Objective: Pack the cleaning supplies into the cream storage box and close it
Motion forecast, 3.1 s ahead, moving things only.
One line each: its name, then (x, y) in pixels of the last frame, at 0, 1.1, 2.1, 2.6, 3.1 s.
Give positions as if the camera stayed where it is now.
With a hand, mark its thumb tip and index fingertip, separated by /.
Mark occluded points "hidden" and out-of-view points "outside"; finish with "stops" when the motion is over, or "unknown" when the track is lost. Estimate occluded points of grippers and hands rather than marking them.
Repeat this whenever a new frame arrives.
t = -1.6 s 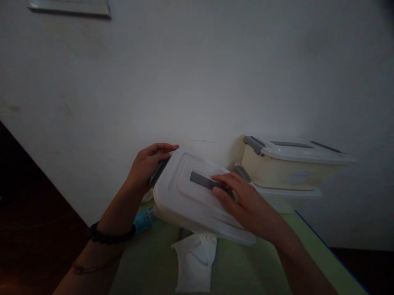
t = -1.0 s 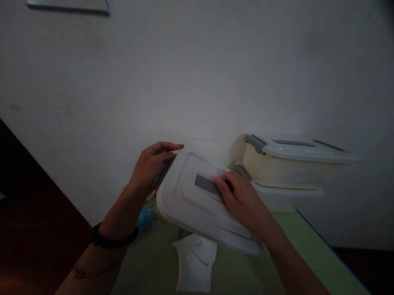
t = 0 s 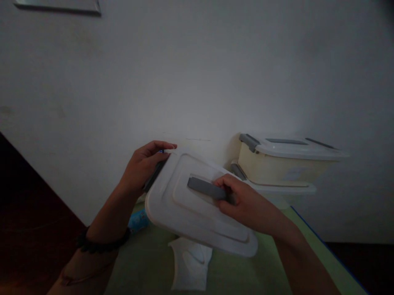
white box lid with grey handle: (198, 202) (280, 226) (287, 256) (287, 264) (287, 264)
cream storage box: (182, 221) (190, 198) (189, 199) (195, 182) (200, 188)
left hand: (171, 153)/(173, 149) (168, 158)/(169, 156) (173, 156)/(174, 158) (155, 149)/(157, 144) (151, 141)/(164, 147)
right hand: (221, 203)/(214, 194) (317, 244)/(308, 233) (278, 237)/(265, 222) (252, 164)/(241, 162) (249, 164)/(241, 162)

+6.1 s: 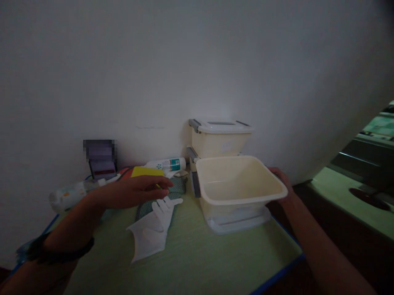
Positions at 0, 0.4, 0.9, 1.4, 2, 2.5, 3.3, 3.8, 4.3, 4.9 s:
blue dish soap bottle: (25, 252) (25, 252) (25, 252) (25, 252) (25, 252) (25, 252) (25, 252) (84, 218) (98, 204) (119, 194)
large yellow sponge: (148, 172) (148, 172) (148, 172) (143, 177) (141, 178) (152, 184) stops
pink cloth with grey trim: (125, 174) (125, 174) (125, 174) (120, 185) (113, 181) (120, 172) (111, 176) (103, 190) stops
left hand: (167, 194)/(174, 191) (165, 199)/(173, 195) (166, 190)/(168, 193) (136, 184)/(138, 183) (127, 191)/(134, 176) (138, 192)/(144, 172) (118, 198)/(124, 189) (107, 216)/(113, 206) (120, 199)/(128, 184) (117, 196)/(131, 172)

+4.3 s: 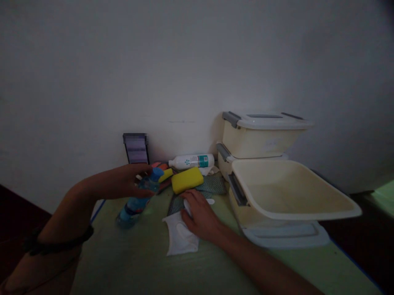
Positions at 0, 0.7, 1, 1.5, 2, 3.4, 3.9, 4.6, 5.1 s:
blue dish soap bottle: (139, 199) (154, 187) (157, 188) (157, 188) (155, 187) (144, 159) (165, 153) (174, 179) (169, 190)
left hand: (155, 193)/(160, 178) (153, 190)/(163, 166) (132, 179)/(137, 165) (142, 189)/(149, 169) (158, 198)/(165, 181) (142, 149)/(156, 148) (121, 128)/(139, 128) (130, 140)/(143, 162) (128, 145)/(134, 165)
right hand: (184, 212)/(179, 197) (184, 210)/(181, 191) (185, 210)/(180, 191) (185, 210)/(180, 192) (184, 211)/(180, 192) (151, 197)/(156, 176) (184, 177)/(189, 159) (201, 200)/(184, 174) (195, 214)/(180, 187)

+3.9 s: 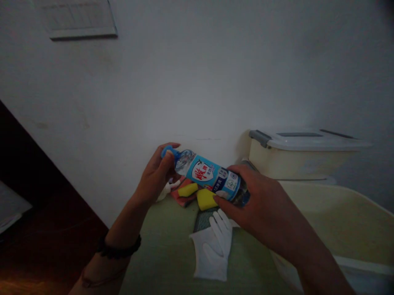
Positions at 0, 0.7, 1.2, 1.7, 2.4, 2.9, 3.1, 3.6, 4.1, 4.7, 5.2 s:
blue dish soap bottle: (208, 175) (219, 201) (218, 210) (222, 217) (223, 210) (268, 186) (325, 172) (312, 198) (298, 222) (314, 229) (314, 229)
left hand: (172, 151)/(180, 149) (176, 161)/(183, 179) (175, 165)/(178, 182) (179, 168)/(183, 186) (196, 179)/(196, 190) (226, 194)/(230, 174) (230, 203)/(234, 204) (248, 234)/(264, 216) (243, 232)/(258, 218) (237, 227)/(245, 223) (231, 231)/(239, 225)
right hand: (219, 196)/(222, 178) (237, 222)/(219, 193) (232, 236)/(215, 205) (246, 247)/(229, 225) (239, 231)/(223, 213) (258, 208)/(257, 189) (294, 182)/(297, 170) (314, 213)/(303, 199) (303, 233)/(283, 217) (288, 208)/(284, 204) (289, 207)/(283, 204)

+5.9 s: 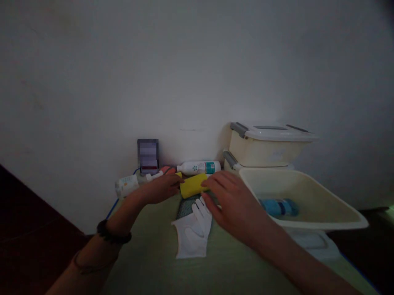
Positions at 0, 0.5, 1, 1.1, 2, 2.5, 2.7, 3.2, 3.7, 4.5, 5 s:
large yellow sponge: (193, 185) (193, 185) (198, 175) (206, 176) (203, 176) stops
yellow and green scouring sponge: (178, 176) (177, 181) (180, 185) (179, 173) (187, 196) (193, 197) (189, 195) (188, 195) (188, 198) (190, 198) (191, 197)
pink cloth with grey trim: (167, 171) (167, 171) (173, 190) (174, 193) (168, 183) stops
left hand: (179, 190)/(187, 188) (174, 192)/(182, 177) (178, 193)/(183, 179) (182, 187)/(181, 173) (186, 208)/(186, 212) (186, 223)/(190, 198) (185, 204)/(182, 191) (186, 207)/(185, 192) (184, 208)/(186, 198) (187, 217)/(188, 192) (187, 215)/(186, 190)
right hand: (205, 194)/(201, 190) (195, 215)/(189, 204) (195, 215)/(191, 196) (195, 212)/(193, 193) (201, 205)/(194, 197) (202, 201)/(198, 197) (198, 205)/(197, 198) (198, 206)/(198, 190) (195, 209)/(193, 202) (202, 201)/(196, 193) (193, 209)/(195, 193)

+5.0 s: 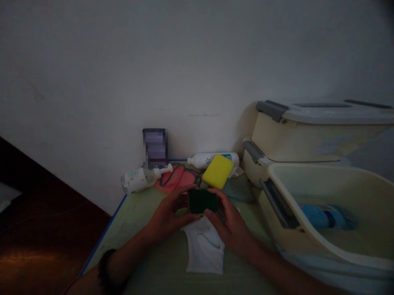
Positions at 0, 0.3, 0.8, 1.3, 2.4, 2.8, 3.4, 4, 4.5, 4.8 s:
yellow and green scouring sponge: (203, 202) (203, 202) (203, 205) (202, 202) (202, 203) (203, 206) (203, 205) (203, 202) (208, 200) (275, 176)
left hand: (199, 219)/(197, 188) (199, 216)/(198, 193) (197, 213)/(197, 204) (198, 215)/(195, 195) (195, 213)/(194, 197) (196, 212)/(195, 205) (196, 210)/(196, 199) (195, 211)/(196, 194) (190, 210)/(191, 198) (194, 196)/(196, 197)
right hand: (206, 212)/(208, 192) (207, 211)/(207, 196) (207, 214)/(204, 201) (207, 213)/(208, 195) (207, 214)/(206, 195) (207, 214)/(205, 204) (207, 214)/(205, 196) (207, 212)/(205, 192) (216, 210)/(204, 189) (286, 192)/(270, 165)

